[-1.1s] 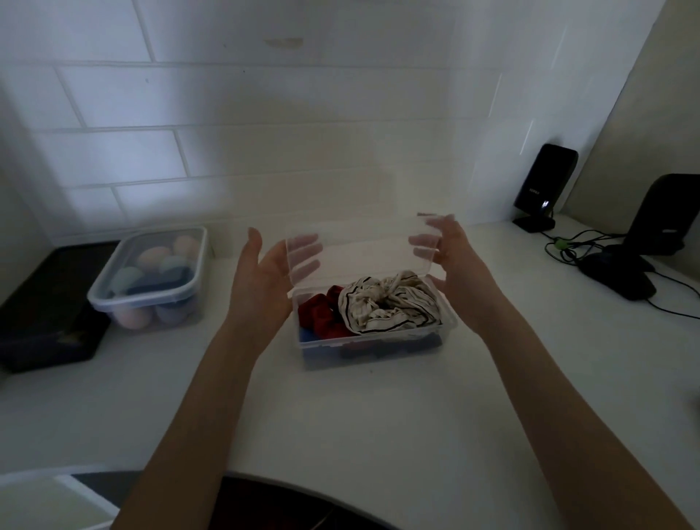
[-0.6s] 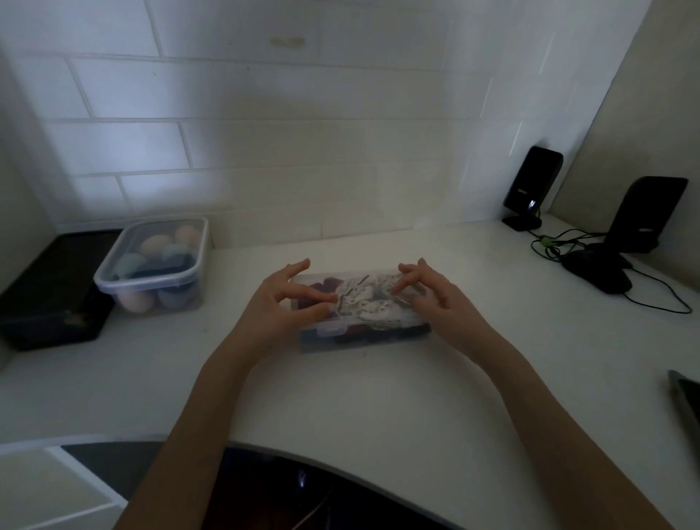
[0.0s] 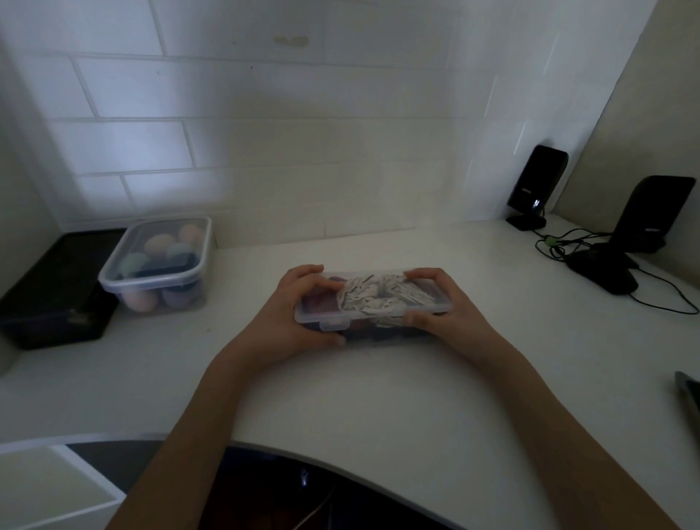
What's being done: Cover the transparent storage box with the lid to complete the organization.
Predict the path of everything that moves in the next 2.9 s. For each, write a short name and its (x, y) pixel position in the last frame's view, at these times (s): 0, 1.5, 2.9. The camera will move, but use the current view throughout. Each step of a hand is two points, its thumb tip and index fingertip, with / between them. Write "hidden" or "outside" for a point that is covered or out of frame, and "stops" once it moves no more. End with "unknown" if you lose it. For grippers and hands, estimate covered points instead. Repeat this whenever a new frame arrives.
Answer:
clear plastic storage box with hinged lid, holding scrunchies: (372, 306) (384, 299) (389, 289)
left hand: (347, 347)/(350, 290) (363, 305)/(351, 267) (361, 310)/(357, 264)
right hand: (402, 320)/(406, 281) (421, 271)/(425, 279) (442, 260)/(433, 256)

